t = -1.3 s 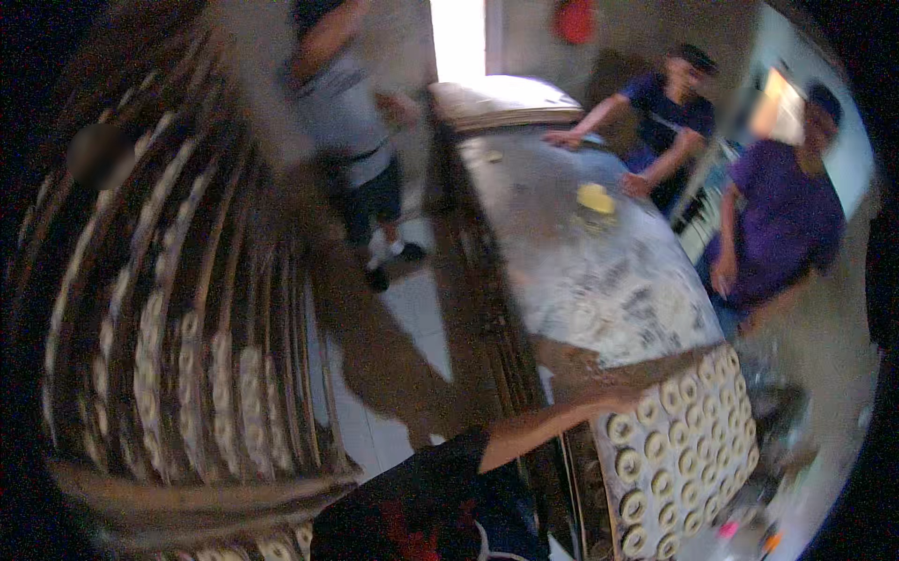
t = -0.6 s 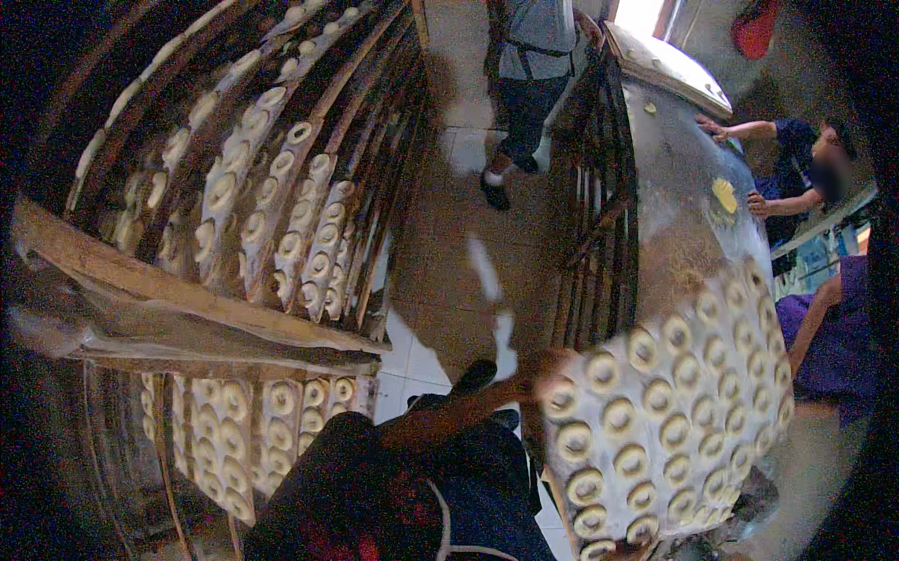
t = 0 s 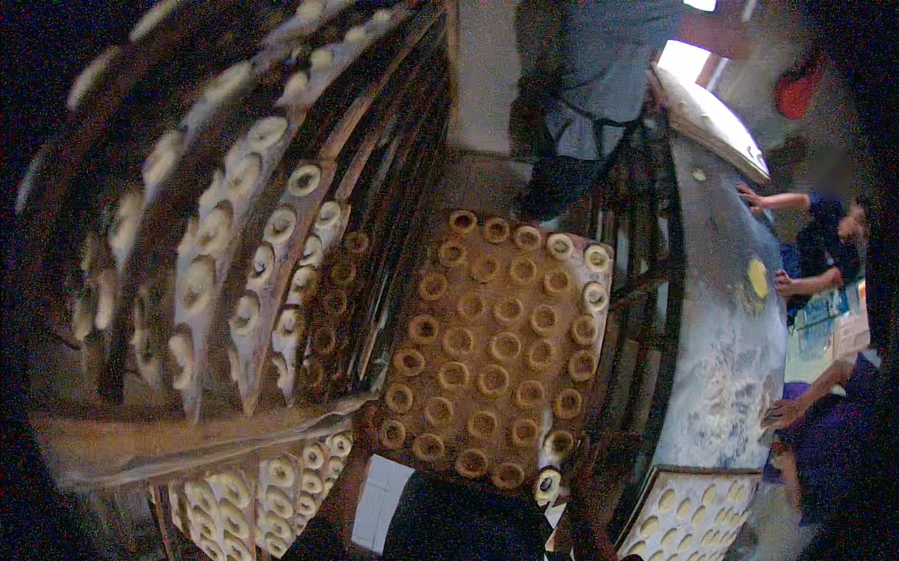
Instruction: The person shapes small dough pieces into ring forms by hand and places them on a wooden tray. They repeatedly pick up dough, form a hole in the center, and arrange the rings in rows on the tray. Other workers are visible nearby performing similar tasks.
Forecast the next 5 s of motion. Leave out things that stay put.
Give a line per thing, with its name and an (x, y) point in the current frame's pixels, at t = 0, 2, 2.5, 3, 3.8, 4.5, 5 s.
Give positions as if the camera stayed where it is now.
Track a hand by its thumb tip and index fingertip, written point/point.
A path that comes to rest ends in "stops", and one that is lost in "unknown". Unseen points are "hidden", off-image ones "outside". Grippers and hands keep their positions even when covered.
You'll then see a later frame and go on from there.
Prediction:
wooden tray full of dough rings: (492, 351) (337, 327) (358, 315) hidden hidden hidden hidden
small dough piece: hidden hidden hidden (661, 527) (713, 422) (721, 426) (731, 419)
small dough piece: hidden hidden hidden (673, 499) (717, 396) hidden hidden
left hand: (386, 411)/(380, 411) (362, 406)/(358, 410) (434, 389)/(443, 383) (656, 470)/(657, 464) (710, 396)/(719, 389) (717, 428)/(715, 427) (724, 416)/(734, 413)
right hand: (575, 457)/(599, 431) (385, 285)/(381, 281) (465, 343)/(466, 337) (642, 524)/(659, 524) (706, 420)/(708, 425) (708, 428)/(715, 439) (728, 436)/(717, 428)

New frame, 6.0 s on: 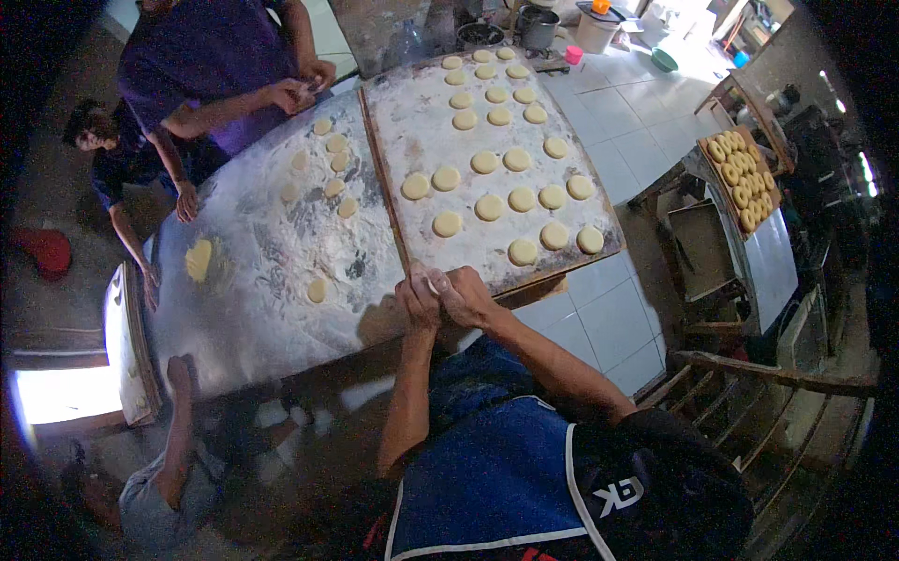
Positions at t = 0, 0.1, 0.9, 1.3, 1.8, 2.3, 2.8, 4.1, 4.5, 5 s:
small dough piece: (523, 251) (523, 251) (515, 246) (498, 263) (359, 276) (376, 274) (421, 254) (432, 237) stops
small dough piece: (447, 223) (447, 223) (447, 223) (413, 244) (334, 279) (334, 279) (334, 279) (348, 276) (348, 273) (369, 275)
left hand: (417, 269)/(420, 273) (416, 271)/(423, 276) (423, 242)/(411, 231) (414, 251)/(397, 242) (352, 280)/(346, 273) (365, 275)/(363, 252) (397, 236)/(410, 244) (351, 280)/(339, 268) (349, 275)/(352, 274) (344, 269)/(346, 263)
right hand: (427, 278)/(436, 292) (431, 279)/(436, 291) (494, 267)/(498, 234) (486, 271)/(491, 258) (373, 276)/(381, 260) (392, 245)/(390, 256) (426, 222)/(431, 258) (384, 279)/(383, 259) (354, 279)/(350, 255) (379, 251)/(378, 270)

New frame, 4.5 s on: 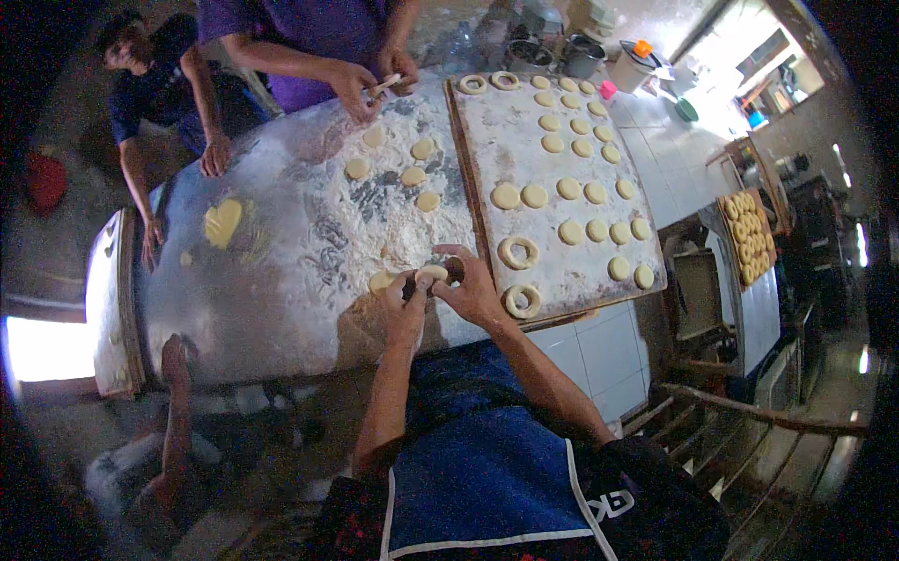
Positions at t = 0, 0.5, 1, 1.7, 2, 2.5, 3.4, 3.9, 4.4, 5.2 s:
small dough piece: (433, 273) (462, 280) (485, 289) (550, 304) (561, 303) (561, 295) stops
small dough piece: (570, 231) (570, 231) (570, 231) (570, 231) (570, 231) (564, 229) (437, 277) (498, 257) (543, 258) (560, 245)
left hand: (429, 275)/(426, 274) (430, 268)/(430, 262) (447, 263)/(467, 263) (543, 294)/(528, 278) (542, 284)/(530, 270) (497, 264)/(494, 254) (436, 279)/(427, 272) (476, 252)/(472, 239) (538, 249)/(532, 239) (538, 230)/(527, 219)
right hand: (435, 281)/(434, 255) (474, 256)/(460, 276) (501, 265)/(489, 291) (558, 302)/(551, 306) (566, 302)/(566, 300) (555, 246)/(557, 228) (444, 284)/(450, 257) (524, 228)/(501, 260) (564, 238)/(543, 264) (578, 263)/(592, 242)

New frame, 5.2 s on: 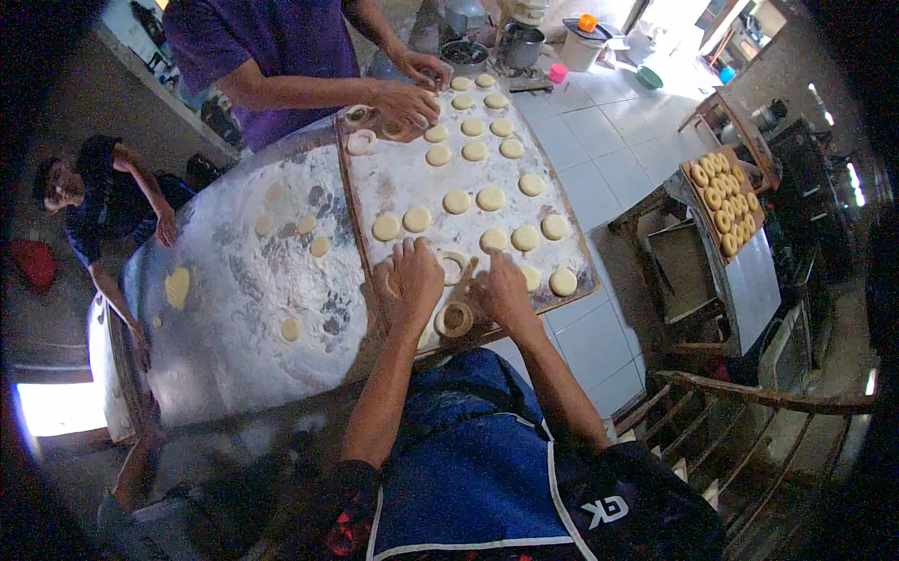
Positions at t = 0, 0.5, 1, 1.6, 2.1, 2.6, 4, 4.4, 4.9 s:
small dough piece: (528, 278) (503, 290) (321, 302) (351, 314) (391, 293) (446, 304) (502, 307) stops
small dough piece: (493, 241) (493, 241) (493, 241) (493, 241) (493, 241) (493, 241) (323, 334) (329, 332) (336, 330)
small dough piece: (563, 282) (563, 282) (563, 282) (563, 282) (563, 282) (563, 282) (458, 304) (320, 323) (336, 321)
left hand: (431, 253)/(420, 243) (378, 289)/(368, 279) (301, 326)/(298, 321) (349, 325)/(341, 302) (376, 274)/(390, 275) (441, 282)/(443, 291) (335, 327)/(324, 318) (320, 334)/(314, 328) (334, 316)/(334, 306)
right hand: (480, 280)/(493, 254) (494, 291)/(502, 280) (331, 297)/(337, 290) (359, 286)/(356, 285) (396, 267)/(393, 295) (456, 290)/(455, 309) (453, 316)/(456, 299) (335, 326)/(336, 311) (337, 339)/(334, 297)

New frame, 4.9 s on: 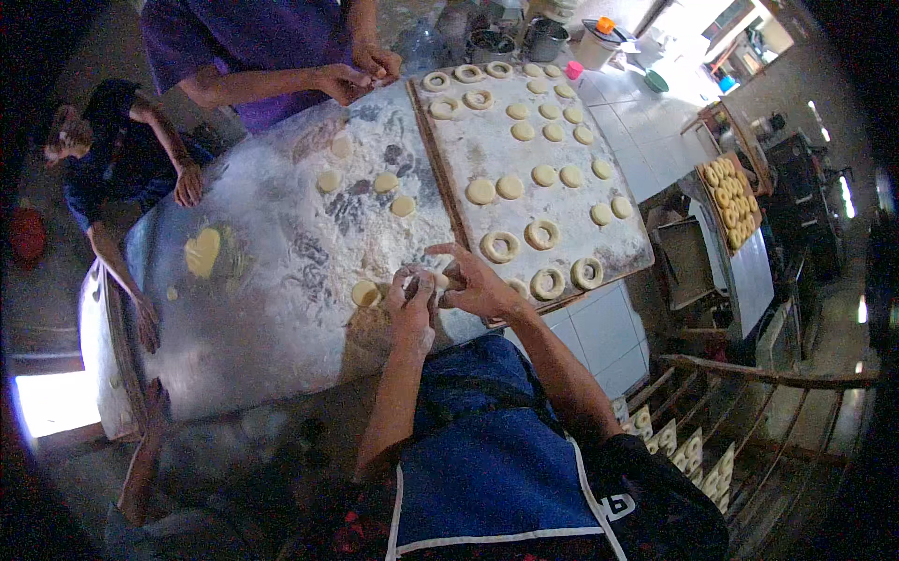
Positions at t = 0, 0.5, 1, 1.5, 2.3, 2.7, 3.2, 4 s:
small dough piece: (437, 282) (504, 263) (546, 254) (578, 251) (576, 227) stops
small dough piece: (601, 213) (601, 213) (601, 213) (601, 213) (600, 218) (575, 235) (385, 274) (450, 261)
left hand: (428, 277)/(423, 268) (475, 247)/(473, 242) (507, 238)/(506, 230) (545, 221)/(551, 231) (556, 217)/(545, 205) (454, 300)/(446, 293) (390, 293)/(376, 288) (446, 283)/(432, 249)
right hand: (437, 302)/(431, 257) (508, 232)/(494, 257) (566, 231)/(546, 257) (605, 234)/(585, 262) (593, 233)/(600, 208) (564, 247)/(567, 236) (398, 277)/(407, 263) (464, 230)/(459, 257)

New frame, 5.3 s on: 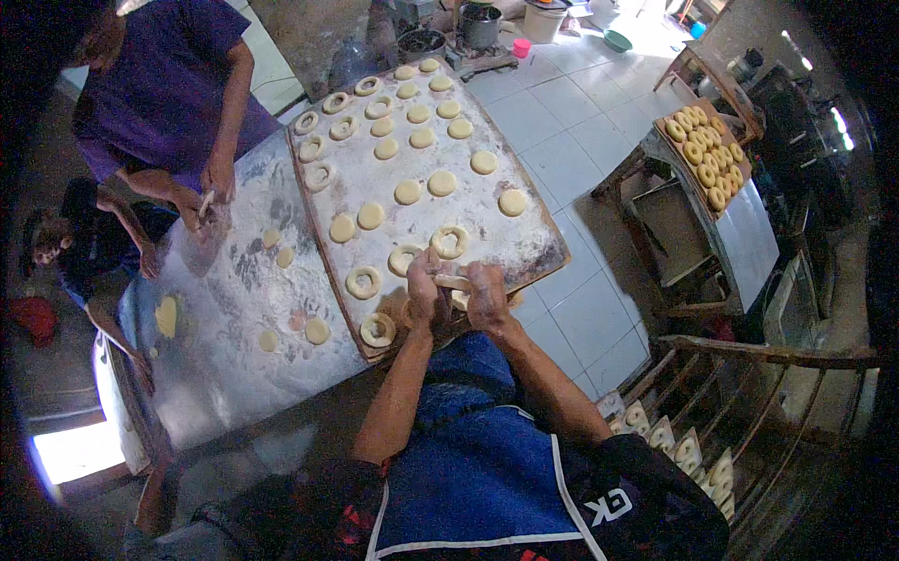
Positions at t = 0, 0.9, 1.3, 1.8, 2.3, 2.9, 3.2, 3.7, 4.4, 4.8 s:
small dough piece: (451, 282) (513, 268) stops
small dough piece: (513, 202) (513, 202) (508, 213) (321, 292) (309, 309) (368, 281) (418, 273) (482, 263) (498, 224) (498, 224)
left hand: (443, 258)/(442, 259) (504, 259)/(495, 248) (373, 299)/(366, 286) (284, 343)/(280, 340) (306, 311)/(306, 299) (339, 281)/(351, 270) (394, 253)/(411, 254) (480, 233)/(481, 240) (492, 219)/(477, 209) (323, 320)/(308, 310)
right hand: (464, 268)/(459, 283) (531, 247)/(550, 221) (504, 222)/(512, 211) (317, 288)/(323, 277) (313, 320)/(306, 293) (371, 253)/(380, 282) (430, 252)/(428, 272) (494, 248)/(490, 262) (520, 243)/(533, 218) (495, 289)/(497, 275)

